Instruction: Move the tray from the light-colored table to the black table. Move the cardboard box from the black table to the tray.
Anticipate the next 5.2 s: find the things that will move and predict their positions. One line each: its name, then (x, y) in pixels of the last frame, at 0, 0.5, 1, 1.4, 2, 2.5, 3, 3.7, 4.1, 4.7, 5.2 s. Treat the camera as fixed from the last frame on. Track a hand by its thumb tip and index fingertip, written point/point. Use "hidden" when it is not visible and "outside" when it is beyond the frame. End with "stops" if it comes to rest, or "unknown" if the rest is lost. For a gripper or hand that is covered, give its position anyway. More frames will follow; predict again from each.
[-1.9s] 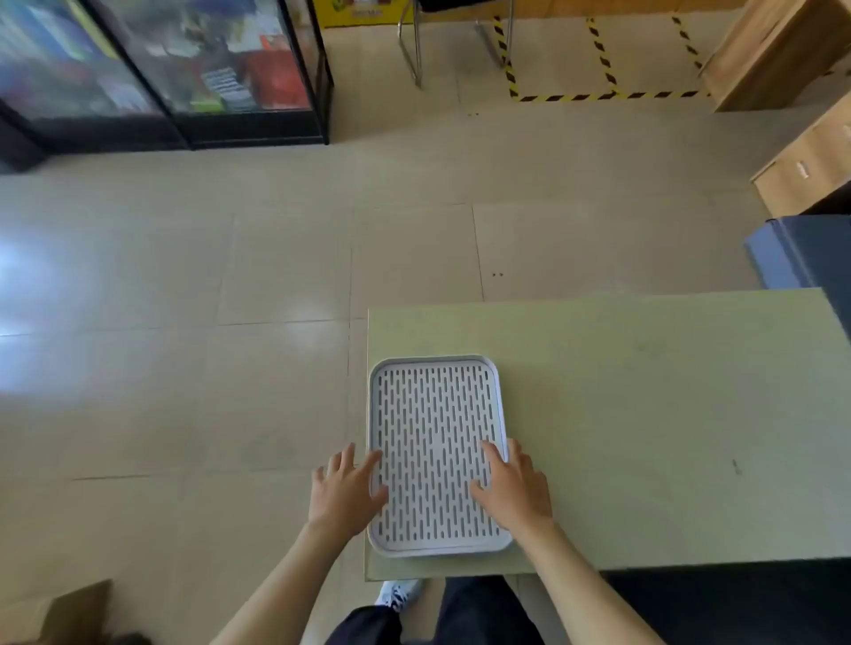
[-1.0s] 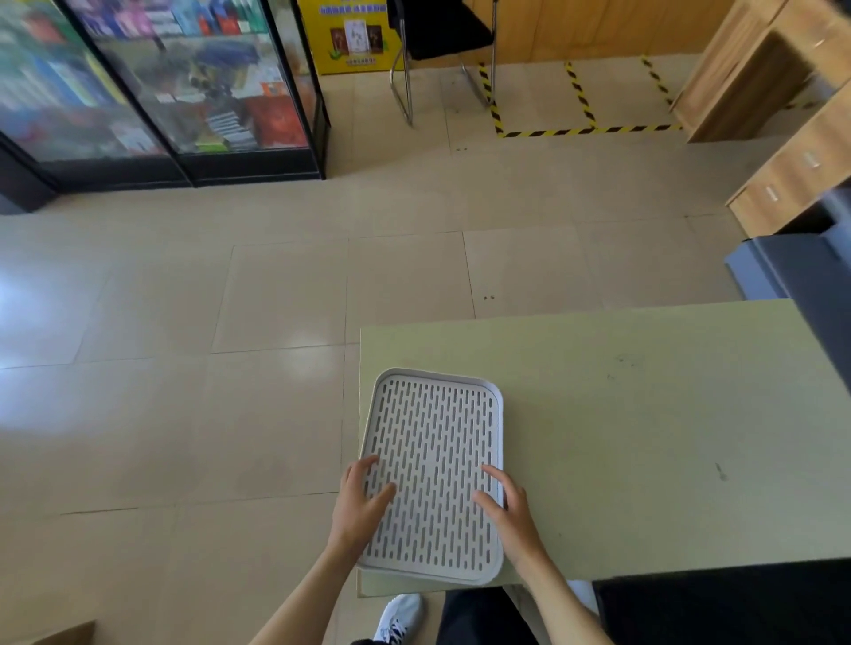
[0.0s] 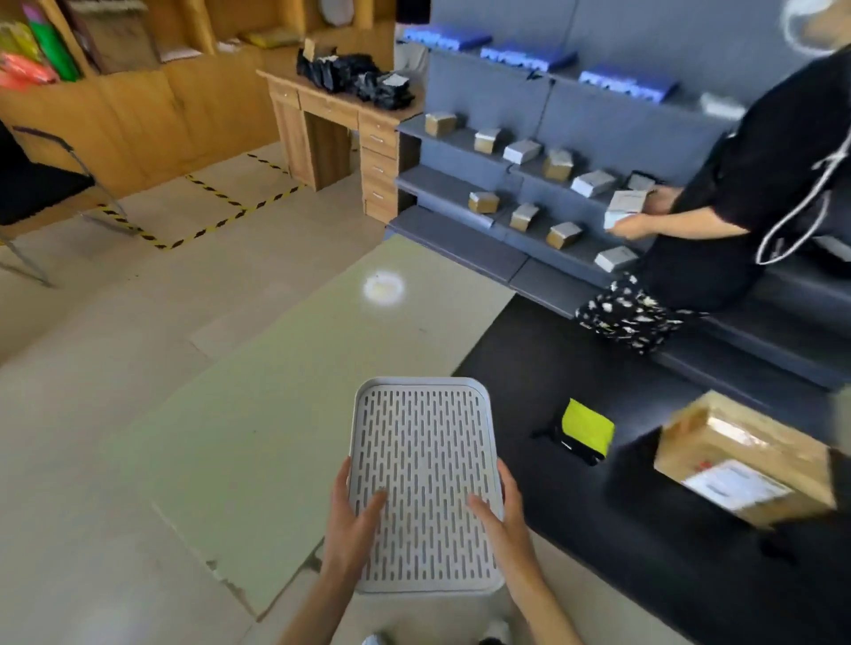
white slotted plastic tray: (425, 481) (631, 553) (847, 627) outside outside outside outside outside stops
left hand: (389, 488)/(352, 462) (614, 550)/(557, 503) (811, 630)/(777, 553) outside outside outside outside outside outside (839, 569)/(814, 547) (767, 532)/(749, 513)
right hand: (465, 496)/(492, 462) (689, 587)/(716, 550) outside outside outside outside outside outside outside outside outside/(840, 545)

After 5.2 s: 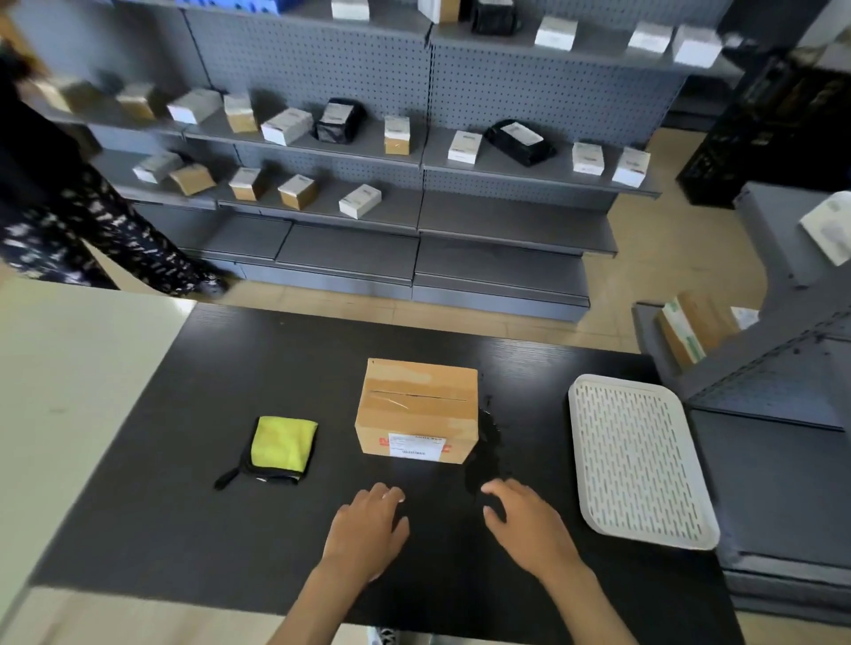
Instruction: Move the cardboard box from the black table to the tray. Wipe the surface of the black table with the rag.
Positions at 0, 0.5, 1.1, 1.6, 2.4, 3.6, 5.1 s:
taped cardboard box: (418, 410) (421, 409) (435, 376) (593, 372) (642, 403) (648, 410) (648, 410)
yellow-green rag with black edging: (281, 448) (281, 448) (281, 448) (281, 448) (281, 448) (281, 448) (364, 444)
left hand: (407, 514)/(402, 492) (379, 430)/(373, 406) (411, 394)/(393, 361) (593, 384)/(580, 347) (676, 415)/(658, 383) (510, 442)/(503, 413) (347, 472)/(354, 454)
right hand: (486, 504)/(481, 483) (459, 430)/(461, 401) (467, 400)/(477, 372) (656, 397)/(665, 371) (725, 417)/(728, 395) (580, 435)/(570, 413) (356, 466)/(352, 436)

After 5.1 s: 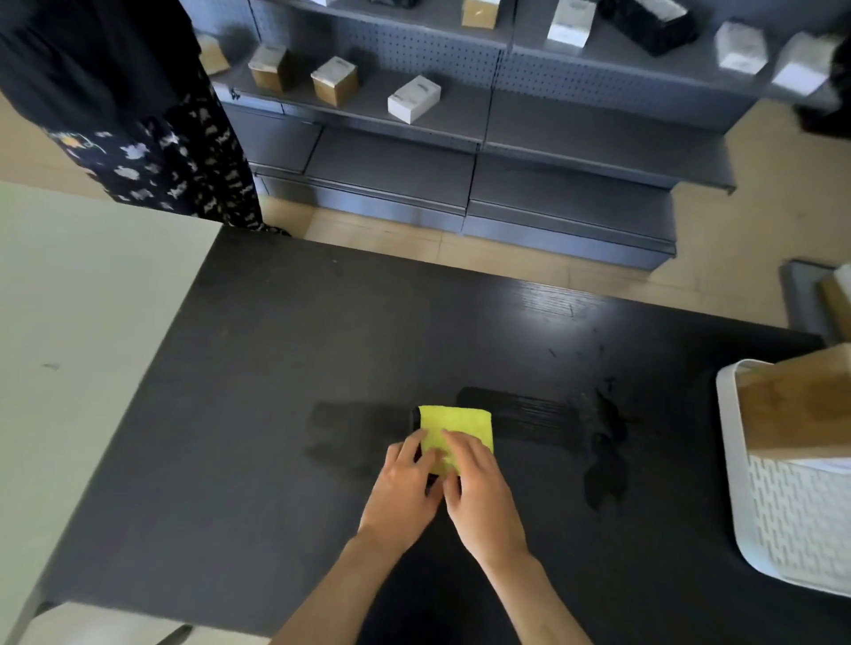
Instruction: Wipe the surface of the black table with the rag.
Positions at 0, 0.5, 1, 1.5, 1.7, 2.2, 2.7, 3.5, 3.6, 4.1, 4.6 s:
yellow-green rag with black edging: (453, 436) (469, 429) (483, 385) (509, 500) (516, 422) (533, 394) (558, 477) (596, 450) (602, 490) (608, 423) (618, 382)
left hand: (436, 476)/(442, 450) (395, 444)/(405, 424) (394, 409)/(407, 377) (432, 395)/(440, 361) (431, 403)/(438, 362) (429, 403)/(438, 361) (497, 425)/(505, 395) (543, 447)/(550, 422) (550, 451)/(558, 427) (543, 456)/(549, 432) (556, 450)/(559, 431)
right hand: (451, 471)/(444, 430) (461, 428)/(458, 409) (480, 381)/(472, 369) (501, 525)/(490, 484) (512, 437)/(505, 399) (533, 396)/(524, 371) (551, 503)/(542, 454) (594, 449)/(585, 427) (594, 490)/(587, 465) (608, 418)/(598, 400) (620, 377)/(611, 362)

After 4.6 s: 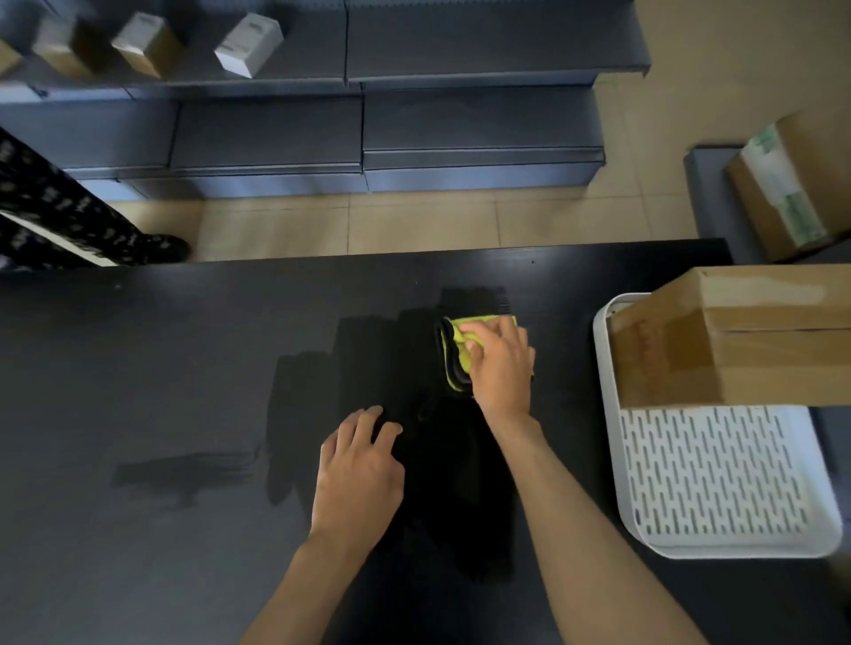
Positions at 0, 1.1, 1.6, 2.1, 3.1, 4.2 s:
yellow-green rag with black edging: (481, 352) (512, 327) (524, 481) (540, 560) (224, 567) (484, 506)
left hand: (387, 464)/(396, 437) (397, 496)/(401, 466) (412, 493)/(417, 463) (364, 527)/(373, 496) (89, 604)/(103, 565) (334, 547)/(343, 515)
right hand: (474, 349)/(463, 333) (501, 326)/(492, 305) (520, 492)/(506, 459) (500, 582)/(514, 530) (177, 586)/(202, 533) (448, 519)/(479, 469)

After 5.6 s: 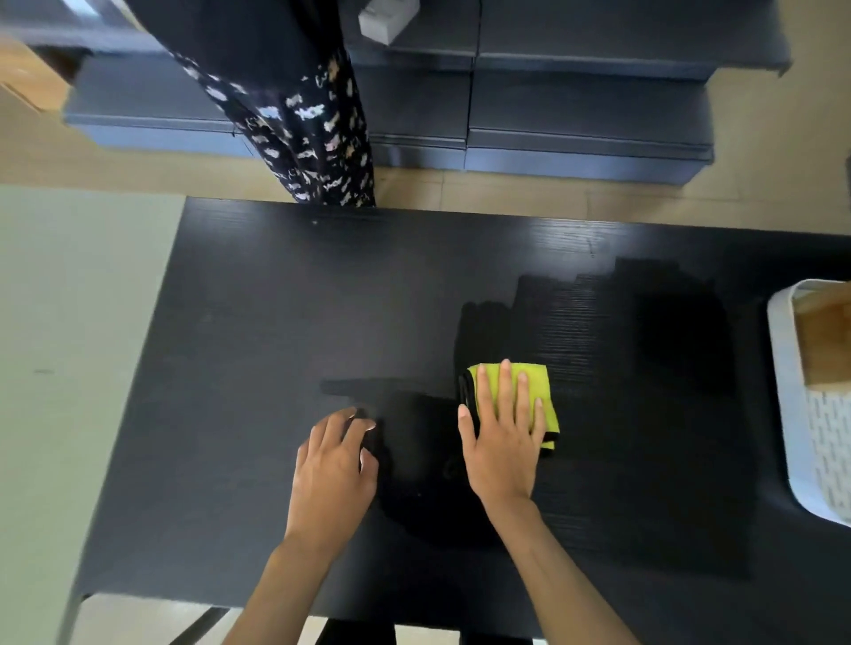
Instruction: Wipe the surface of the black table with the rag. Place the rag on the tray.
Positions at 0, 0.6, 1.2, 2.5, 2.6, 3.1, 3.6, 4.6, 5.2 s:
yellow-green rag with black edging: (509, 404) (395, 349) (601, 357) (616, 285) (584, 282) (416, 279) (393, 328) (419, 541) outside
left hand: (360, 462)/(367, 435) (309, 449)/(319, 420) (475, 385)/(480, 360) (474, 361)/(477, 337) (445, 360)/(449, 335) (316, 382)/(320, 355) (307, 392)/(315, 364) (314, 537)/(326, 502) outside
right hand: (468, 409)/(493, 369) (360, 351)/(376, 315) (563, 356)/(597, 323) (575, 283)/(600, 249) (544, 281)/(568, 248) (379, 281)/(399, 247) (357, 343)/(372, 303) (398, 574)/(391, 542) outside/(573, 642)

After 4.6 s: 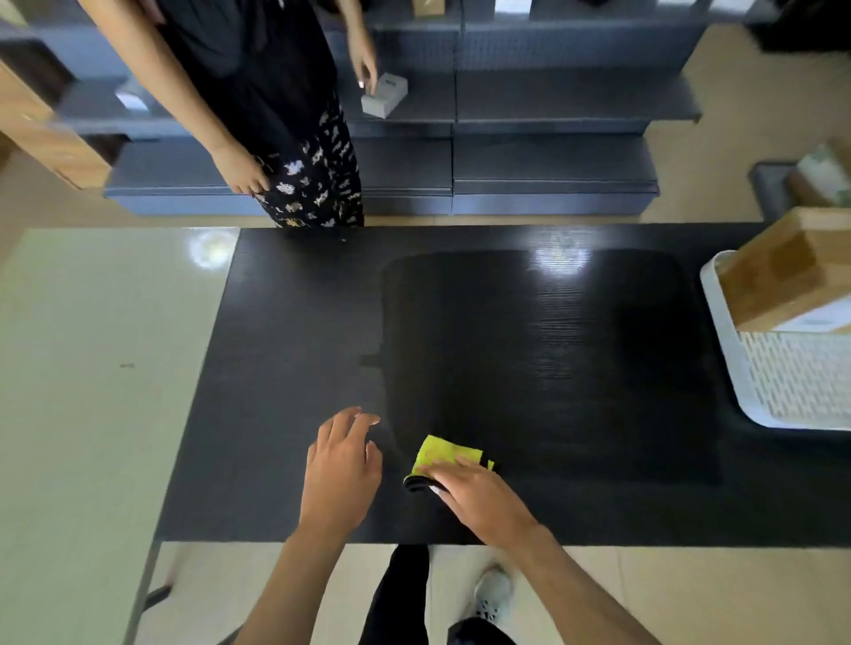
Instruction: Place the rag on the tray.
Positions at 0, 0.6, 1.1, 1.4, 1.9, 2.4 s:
yellow-green rag with black edging: (447, 464) (565, 453) (604, 406) (631, 371) (748, 365) (835, 382)
left hand: (368, 447)/(374, 424) (585, 468)/(573, 471) (587, 372)/(593, 348) (590, 346)/(605, 307) (726, 377)/(720, 328) (821, 394)/(806, 356)
right hand: (433, 489)/(424, 469) (563, 488)/(562, 439) (615, 395)/(640, 351) (648, 377)/(663, 342) (781, 392)/(774, 347) outside/(843, 368)

